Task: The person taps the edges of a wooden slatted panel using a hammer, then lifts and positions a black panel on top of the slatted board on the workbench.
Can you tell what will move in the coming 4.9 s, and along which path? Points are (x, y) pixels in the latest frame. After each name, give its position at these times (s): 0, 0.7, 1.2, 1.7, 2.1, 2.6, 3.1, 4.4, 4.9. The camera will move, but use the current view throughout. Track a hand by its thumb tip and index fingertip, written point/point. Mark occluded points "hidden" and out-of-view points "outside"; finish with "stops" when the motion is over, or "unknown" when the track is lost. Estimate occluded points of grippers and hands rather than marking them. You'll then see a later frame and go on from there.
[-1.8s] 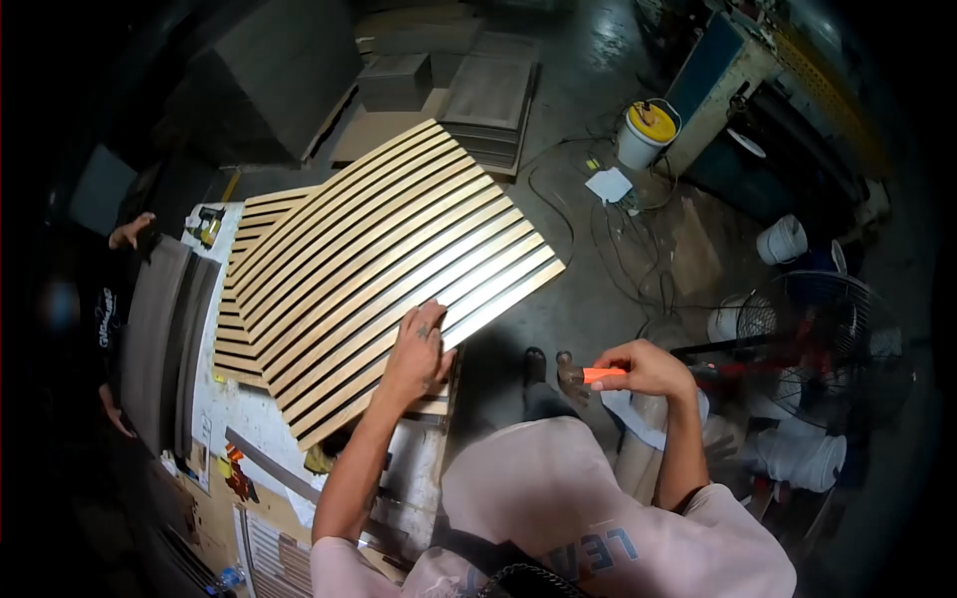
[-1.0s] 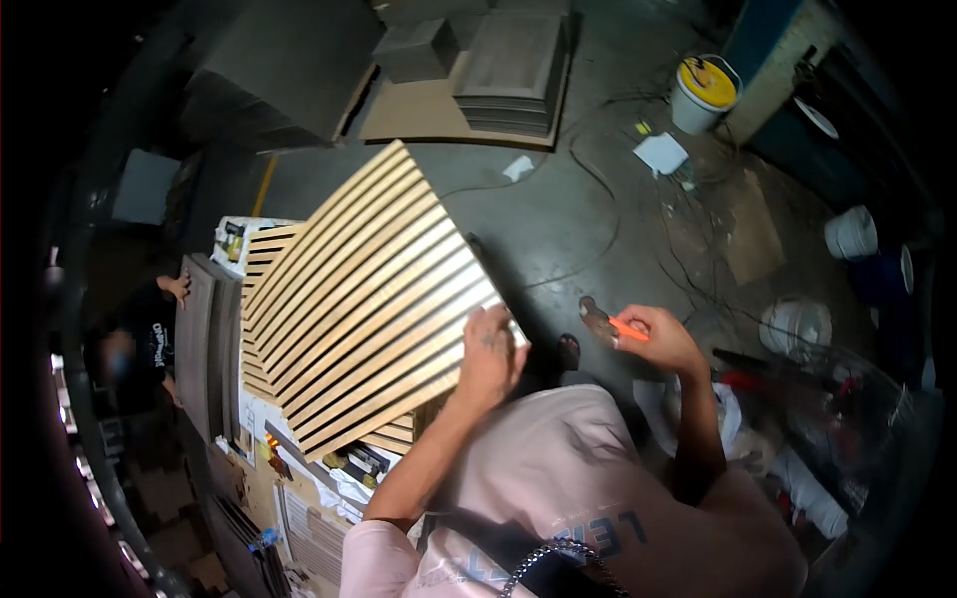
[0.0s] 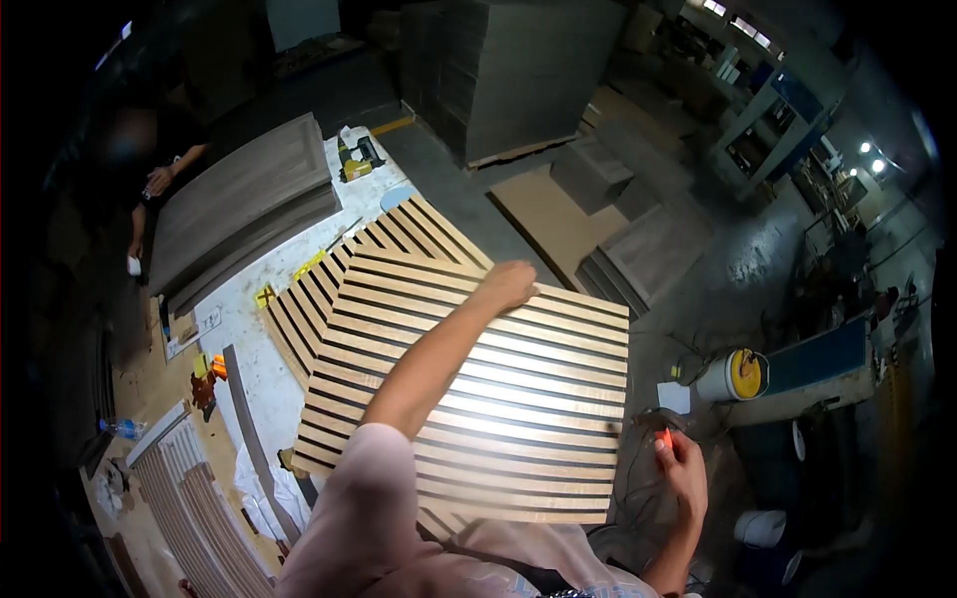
wooden slatted panel with black back: (470, 386) (473, 385) (498, 385) (550, 388) (551, 388) (552, 388) (565, 389) (550, 396) (484, 414)
claw hammer with orange and black handle: (670, 448) (664, 425) (690, 443) (692, 407) (674, 349) (677, 347) (678, 337) (652, 338) (662, 384)
left hand: (537, 289)/(527, 285) (390, 256)/(375, 250) (613, 310)/(602, 306) (629, 312)/(621, 303) (619, 312)/(613, 300) (615, 311)/(612, 303) (628, 319)/(625, 307) (533, 464)/(496, 451) (424, 479)/(387, 479)
right hand: (660, 443)/(663, 455) (652, 417)/(655, 427) (682, 437)/(681, 446) (685, 396)/(685, 392) (659, 349)/(659, 337) (660, 343)/(661, 336) (676, 321)/(671, 326) (640, 313)/(637, 316) (651, 357)/(652, 364)

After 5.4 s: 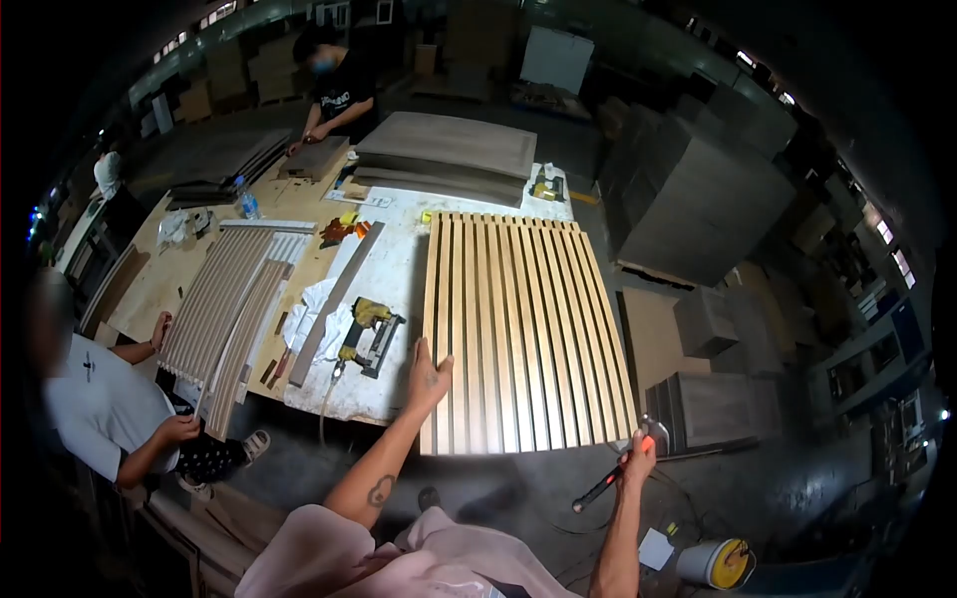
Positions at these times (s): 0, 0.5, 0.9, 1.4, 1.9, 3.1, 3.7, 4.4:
wooden slatted panel with black back: (523, 332) (520, 322) (524, 322) (520, 324) (522, 330) (601, 337) (571, 328) (529, 318)
claw hammer with orange and black handle: (628, 460) (626, 435) (625, 436) (605, 468) (581, 513) (653, 477) (667, 434) (641, 428)
left hand: (450, 357)/(421, 338) (441, 345)/(420, 328) (436, 383)/(423, 363) (462, 425)/(466, 400) (441, 411)/(443, 409) (627, 421)/(637, 408) (622, 420)/(618, 377) (440, 382)/(403, 379)
right hand: (639, 432)/(637, 437) (633, 403)/(630, 409) (634, 402)/(631, 411) (609, 435)/(606, 448) (588, 482)/(585, 491) (649, 459)/(649, 461) (650, 421)/(653, 413) (630, 405)/(633, 408)

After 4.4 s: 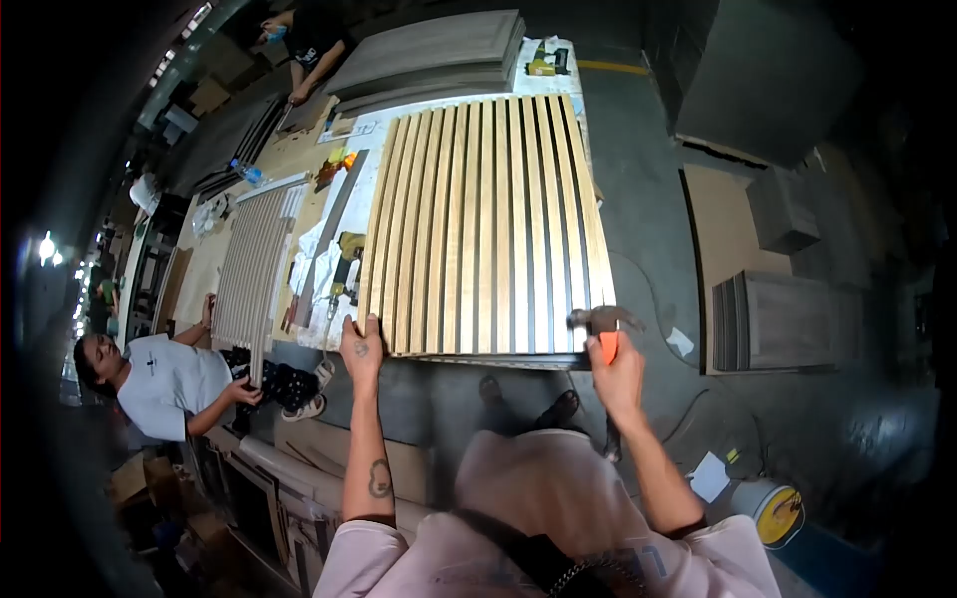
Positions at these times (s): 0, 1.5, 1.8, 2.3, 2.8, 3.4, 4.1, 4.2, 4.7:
wooden slatted panel with black back: (481, 224) (484, 237) (509, 238) (496, 234) (481, 237) (489, 237) (489, 240) (491, 241) (479, 237)
claw hammer with orange and black handle: (612, 374) (627, 396) (688, 358) (674, 375) (672, 412) (666, 405) (658, 408) (664, 407) (672, 401)
left hand: (371, 317)/(345, 316) (342, 275)/(336, 271) (357, 289)/(365, 296) (339, 275)/(338, 287) (336, 312)/(336, 323) (331, 323)/(331, 327) (315, 309)/(325, 324) (313, 308)/(320, 329) (324, 321)/(323, 321)
right hand: (594, 340)/(605, 341) (635, 345)/(636, 352) (696, 317)/(702, 328) (674, 341)/(672, 341) (690, 383)/(682, 379) (655, 371)/(651, 360) (656, 368)/(647, 378) (670, 368)/(655, 375) (672, 366)/(663, 376)

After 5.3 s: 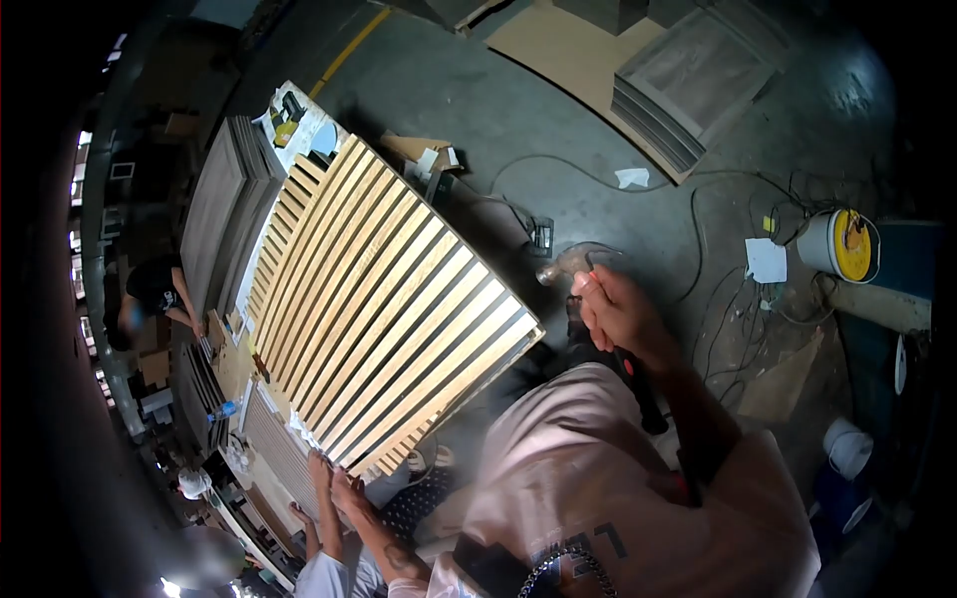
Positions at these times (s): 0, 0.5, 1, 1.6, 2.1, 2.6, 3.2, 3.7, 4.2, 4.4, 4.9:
wooden slatted panel with black back: (377, 308) (377, 305) (378, 307) (380, 306) (369, 303) (375, 301) (330, 349) (342, 354) (346, 359) (345, 360) (410, 283)
claw hammer with orange and black handle: (610, 329) (577, 324) (550, 297) (523, 274) (496, 249) (482, 243) (493, 263) (503, 265) (500, 281) (500, 282) (510, 276)
left hand: (341, 472)/(345, 474) (324, 451)/(332, 456) (312, 441)/(320, 445) (298, 418)/(302, 418) (291, 405)/(297, 409) (291, 413)/(295, 415) (287, 417)/(287, 415) (341, 463)/(350, 450) (341, 471)/(354, 466) (341, 477)/(351, 466) (327, 465)/(337, 452)
right hand: (583, 281)/(579, 299) (537, 279)/(544, 298) (511, 253)/(518, 273) (479, 226)/(486, 245) (444, 232)/(461, 219) (446, 233)/(457, 217) (451, 236)/(461, 233) (461, 242)/(467, 237) (448, 244)/(463, 252) (451, 249)/(466, 251) (455, 239)/(473, 241)

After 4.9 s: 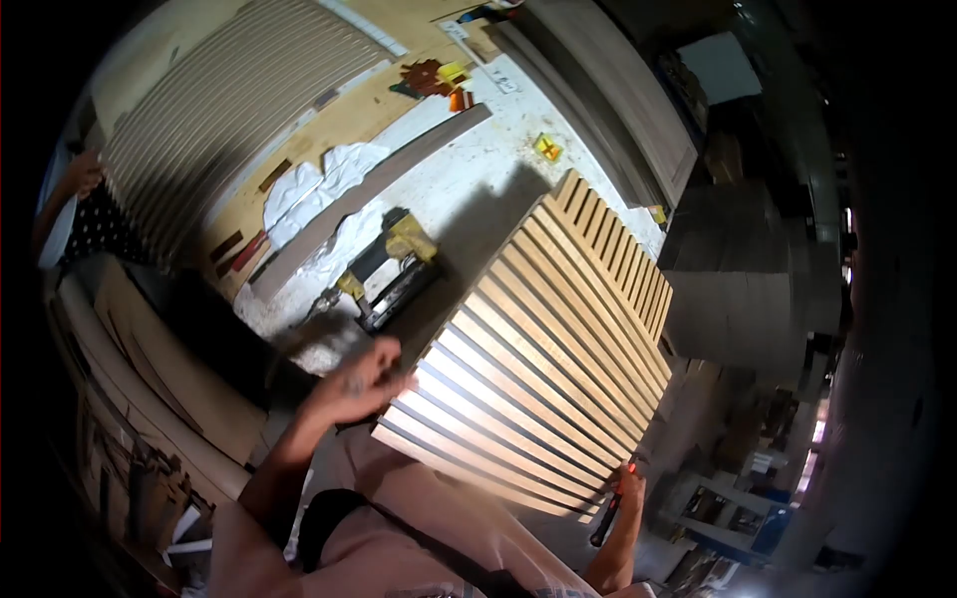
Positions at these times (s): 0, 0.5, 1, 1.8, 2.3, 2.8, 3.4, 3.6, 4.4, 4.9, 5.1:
wooden slatted panel with black back: (535, 362) (556, 374) (526, 372) (512, 364) (498, 358) (499, 359) (499, 356) (489, 349) (520, 367) (504, 358) (509, 364)
claw hammer with orange and black handle: (618, 499) (648, 468) (672, 423) (671, 422) (664, 420) (664, 421) (664, 435) (660, 436) (663, 446) stops
left hand: (411, 383)/(396, 360) (552, 200)/(543, 195) (535, 192)/(524, 203) (534, 193)/(528, 194) (527, 188)/(520, 186) (534, 194)/(533, 192) (532, 206)/(530, 209) (513, 190)/(513, 198) (542, 233)/(539, 246) (515, 216)/(507, 211) (514, 231)/(504, 220)
right hand: (625, 461)/(622, 468) (656, 447)/(648, 456) (689, 402)/(682, 404) (696, 402)/(685, 397) (688, 398)/(674, 398) (689, 400)/(677, 401) (686, 413)/(676, 414) (681, 413)/(674, 414) (684, 424)/(675, 425) (679, 422)/(669, 419) (669, 427)/(663, 434)

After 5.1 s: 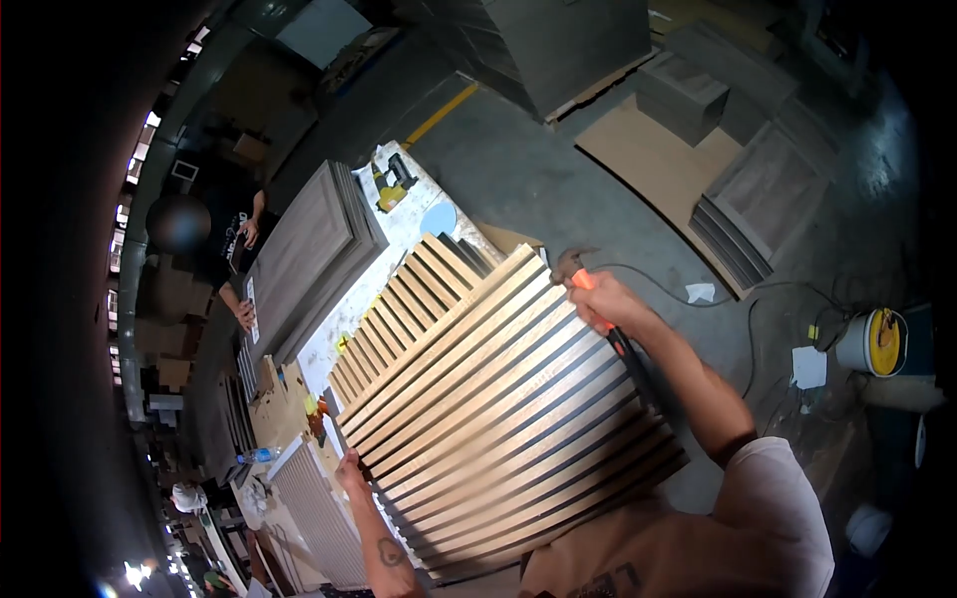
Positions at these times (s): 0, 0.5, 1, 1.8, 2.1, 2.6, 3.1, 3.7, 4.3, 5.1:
wooden slatted panel with black back: (508, 419) (489, 425) (465, 452) (452, 454) (445, 459) (374, 552) (314, 441) (316, 407) (463, 438) (416, 436)
claw hammer with orange and black handle: (604, 317) (598, 344) (598, 341) (638, 354) (674, 451) (705, 577) (654, 495) (618, 494) (631, 549) (562, 567)
left hand: (353, 452)/(353, 449) (352, 459)/(356, 455) (358, 464)/(357, 453) (383, 498)/(388, 503) (386, 506)/(394, 515) (287, 519)/(304, 518) (245, 444)/(269, 444) (244, 415)/(266, 398) (343, 346)/(360, 338) (350, 419)/(344, 412)
right hand: (575, 291)/(584, 307) (563, 308)/(568, 316) (564, 306)/(564, 313) (601, 325)/(611, 332) (646, 420)/(649, 422) (707, 565)/(680, 539) (619, 441)/(635, 410) (600, 470)/(614, 395) (648, 516)/(637, 509) (578, 543)/(572, 540)

